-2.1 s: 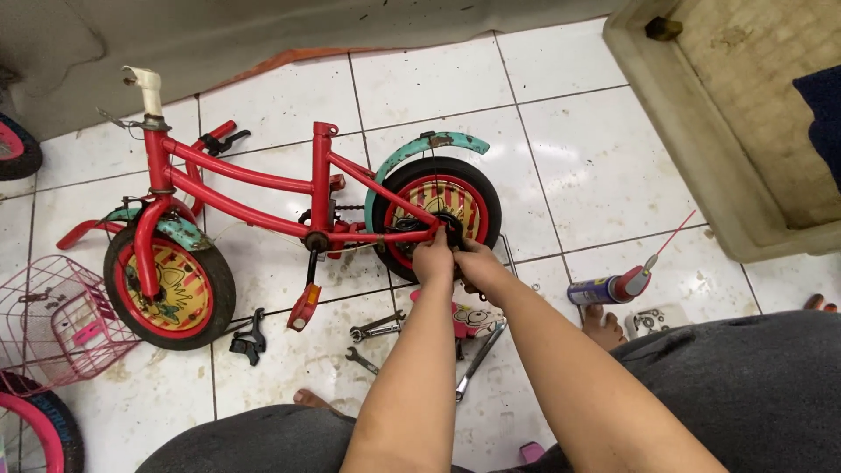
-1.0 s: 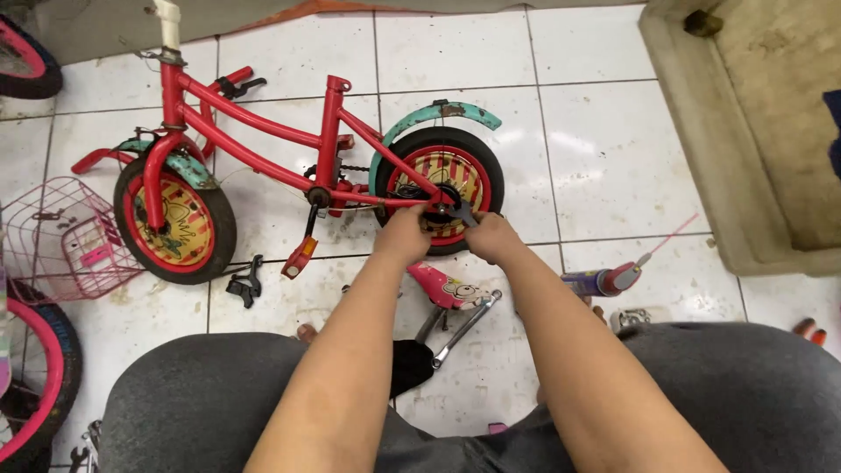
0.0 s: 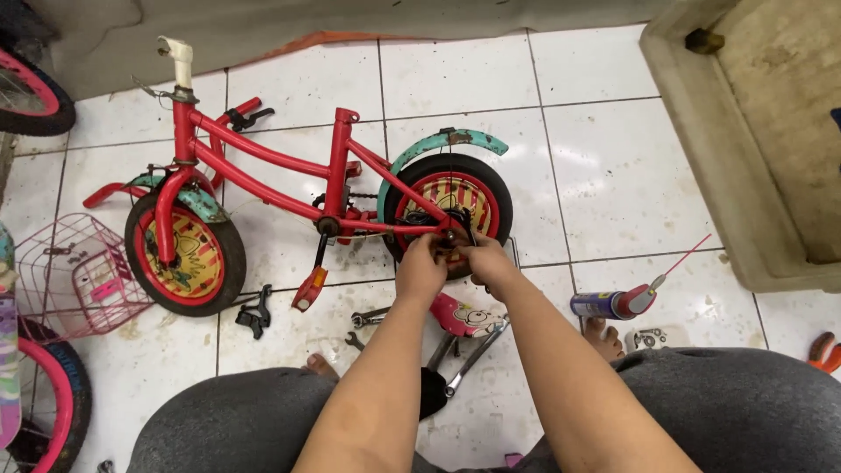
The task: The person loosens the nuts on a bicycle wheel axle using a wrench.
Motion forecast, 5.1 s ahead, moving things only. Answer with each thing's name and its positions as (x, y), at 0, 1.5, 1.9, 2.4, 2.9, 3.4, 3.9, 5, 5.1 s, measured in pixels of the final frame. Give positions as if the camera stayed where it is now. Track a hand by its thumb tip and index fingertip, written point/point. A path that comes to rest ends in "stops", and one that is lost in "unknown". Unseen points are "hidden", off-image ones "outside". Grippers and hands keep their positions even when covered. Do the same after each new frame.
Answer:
black open-end wrench: (469, 234) (484, 224) (480, 225) (477, 225) (471, 233) (476, 231) (483, 232) stops
left hand: (439, 259)/(437, 238) (439, 259)/(440, 233) (439, 257)/(444, 241) (441, 256)/(441, 238) (449, 255)/(449, 232) (443, 243)/(444, 229) (442, 240)/(442, 238) (446, 242)/(441, 251) (447, 220)/(434, 240)
right hand: (456, 245)/(467, 233) (473, 242)/(463, 228) (465, 237)/(458, 226) (467, 241)/(470, 226) (466, 252)/(467, 235) (464, 249)/(466, 232) (470, 250)/(463, 230) stops

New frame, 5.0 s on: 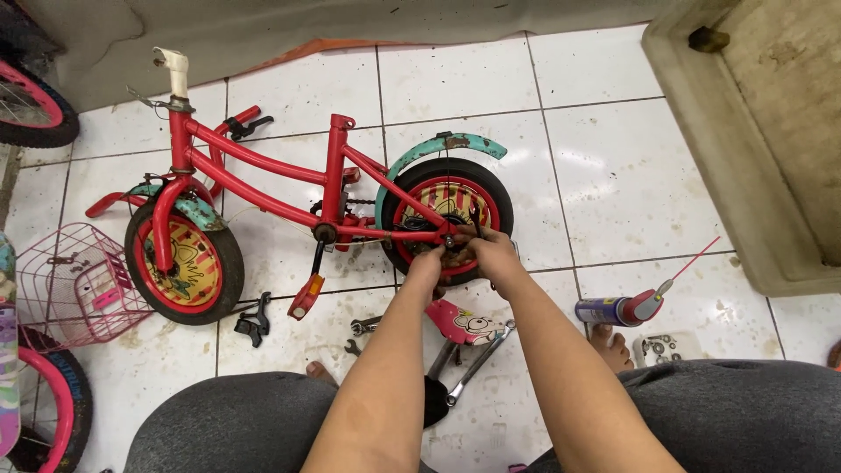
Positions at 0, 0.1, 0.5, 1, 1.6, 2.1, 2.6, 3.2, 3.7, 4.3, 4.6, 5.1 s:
black open-end wrench: (480, 230) (480, 230) (487, 226) (481, 231) (493, 250) (554, 273) (554, 290) (559, 285) (521, 256) (475, 238) (479, 235) (479, 243)
small metal axle nut: hidden hidden hidden hidden (472, 251) (539, 285) (542, 291) (545, 292) (545, 292) (545, 292) (545, 292) hidden
left hand: (446, 246)/(442, 256) (446, 224)/(434, 244) (441, 245)/(449, 254) (447, 244)/(441, 251) (461, 250)/(463, 248) (506, 311)/(502, 301) (498, 321)/(500, 316) (504, 315)/(503, 314) (468, 267)/(461, 253) (447, 243)/(447, 232) (448, 244)/(443, 239) (441, 245)/(432, 221)
right hand: (468, 247)/(459, 231) (470, 249)/(460, 232) (477, 238)/(462, 227) (475, 248)/(460, 235) (464, 260)/(469, 249) (532, 279)/(533, 275) (539, 301)/(539, 298) (539, 291)/(540, 287) (511, 258)/(509, 260) (466, 246)/(457, 238) (465, 239)/(456, 230) (471, 242)/(472, 242)

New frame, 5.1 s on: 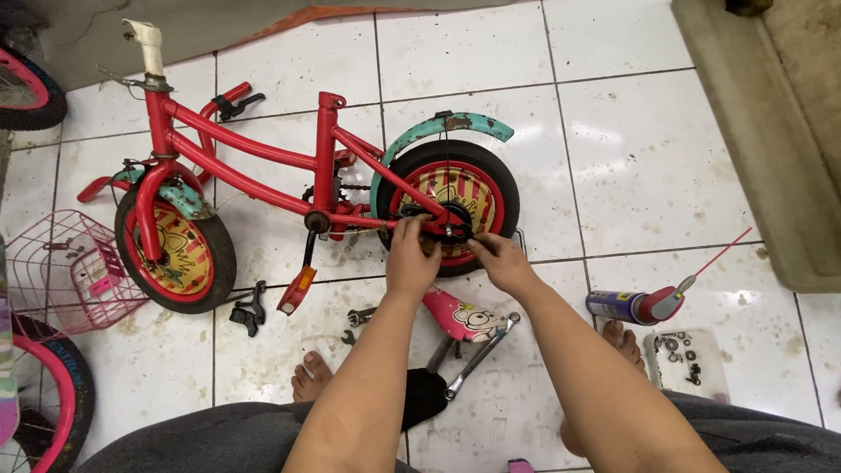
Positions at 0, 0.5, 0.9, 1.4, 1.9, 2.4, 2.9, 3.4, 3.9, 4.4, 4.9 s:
black open-end wrench: (480, 243) (474, 235) (479, 229) (476, 234) (484, 219) (494, 245) (472, 238) (471, 231) (465, 229) (481, 263) (488, 299)
small shiny open-end wrench: (361, 319) (361, 319) (361, 319) (361, 319) (361, 319) (361, 319) (361, 319) (361, 319) (361, 319) (379, 318) (396, 316)
left hand: (438, 246)/(429, 220) (424, 249)/(420, 212) (422, 254)/(422, 214) (422, 255)/(421, 214) (424, 256)/(419, 215) (426, 251)/(434, 222) (440, 247)/(440, 229) (442, 252)/(436, 234) (440, 251)/(433, 238) (396, 277)/(397, 268) (383, 338)/(388, 321)
right hand: (470, 242)/(473, 240) (462, 237)/(466, 236) (468, 231)/(473, 230) (472, 237)/(475, 233) (495, 206)/(519, 205) (488, 215)/(491, 210) (459, 240)/(463, 234) (456, 233)/(462, 231) (458, 234)/(464, 228) (474, 263)/(482, 264) (492, 301)/(482, 290)

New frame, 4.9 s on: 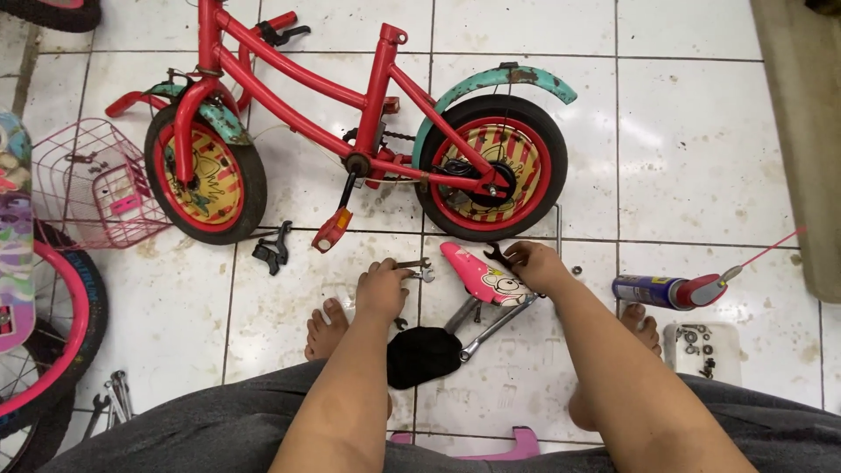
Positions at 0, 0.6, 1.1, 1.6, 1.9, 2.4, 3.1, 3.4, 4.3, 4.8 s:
small shiny open-end wrench: (411, 275) (421, 269) (484, 221) (506, 203) (510, 201) (512, 198) (507, 225) (480, 252) (419, 289) (420, 289)
dull grey open-end wrench: (401, 325) (401, 325) (401, 325) (401, 325) (401, 325) (401, 325) (401, 325) (401, 325) (342, 311) (350, 296)
left hand: (404, 290)/(410, 275) (422, 279)/(418, 273) (477, 236)/(475, 227) (454, 192)/(434, 147) (459, 197)/(448, 151) (461, 202)/(449, 149) (464, 203)/(452, 150) (421, 224)/(433, 205) (367, 305)/(370, 289) (382, 303)/(377, 294)
right hand: (516, 269)/(506, 257) (500, 236)/(503, 229) (482, 219)/(486, 216) (505, 201)/(507, 200) (510, 200)/(510, 200) (515, 195)/(520, 191) (501, 210)/(501, 209) (477, 247)/(469, 237) (423, 288)/(414, 280) (421, 293)/(414, 284)

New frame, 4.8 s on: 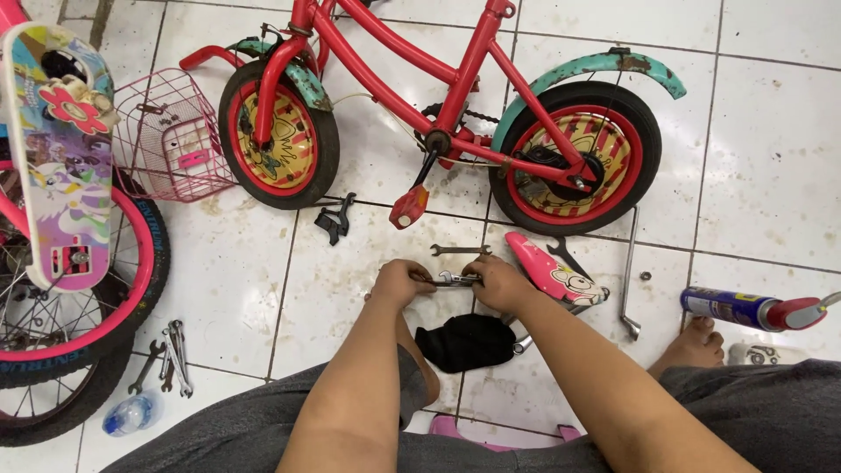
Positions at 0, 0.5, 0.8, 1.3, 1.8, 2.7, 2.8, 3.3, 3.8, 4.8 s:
dull grey open-end wrench: (444, 281) (506, 250) (626, 217) (639, 196) (643, 192) (636, 198) (633, 196) (623, 182) (621, 202) (457, 252)
left hand: (434, 289)/(428, 280) (477, 239)/(469, 240) (510, 212)/(496, 180) (525, 197)/(533, 149) (529, 201)/(533, 148) (530, 203)/(531, 149) (530, 202)/(531, 149) (528, 203)/(531, 148) (501, 195)/(514, 174) (502, 271)/(498, 256)
right hand: (474, 285)/(467, 275) (506, 249)/(500, 246) (597, 220)/(596, 217) (590, 202)/(588, 197) (598, 198)/(596, 193) (612, 197)/(611, 186) (614, 196)/(618, 193) (611, 184)/(621, 186) (600, 205)/(604, 188) (534, 366)/(529, 343)

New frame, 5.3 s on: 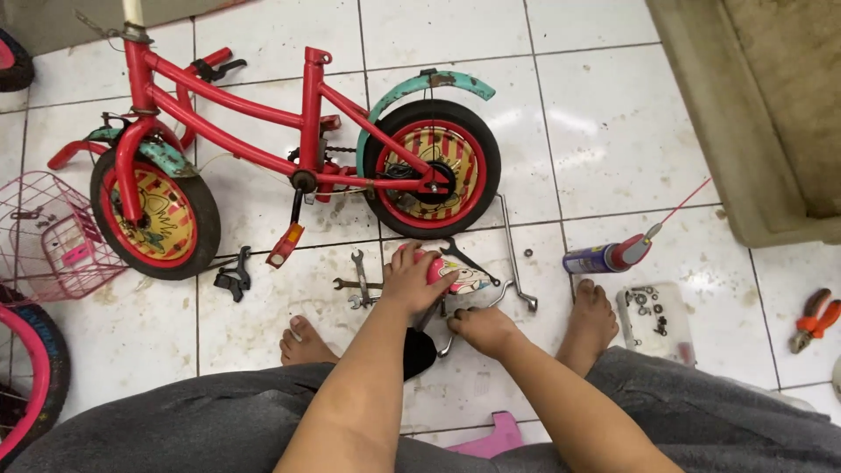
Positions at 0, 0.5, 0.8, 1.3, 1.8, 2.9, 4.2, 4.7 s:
long silver ring wrench: (473, 319) (475, 281) (491, 229) (473, 228) (480, 221) (479, 214) (484, 218) (486, 220)
left hand: (456, 274)/(438, 257) (442, 239)/(437, 241) (446, 221)/(441, 213) (443, 212)/(436, 196) (426, 201)/(410, 174) (422, 188)/(416, 178) (412, 176)/(383, 153) (410, 170)/(381, 154)
right hand: (473, 328)/(458, 325) (461, 262)/(465, 255) (475, 211)/(479, 201) (457, 210)/(461, 225) (470, 208)/(468, 214) (470, 192)/(469, 203) (469, 222)/(488, 229) (479, 226)/(493, 229)

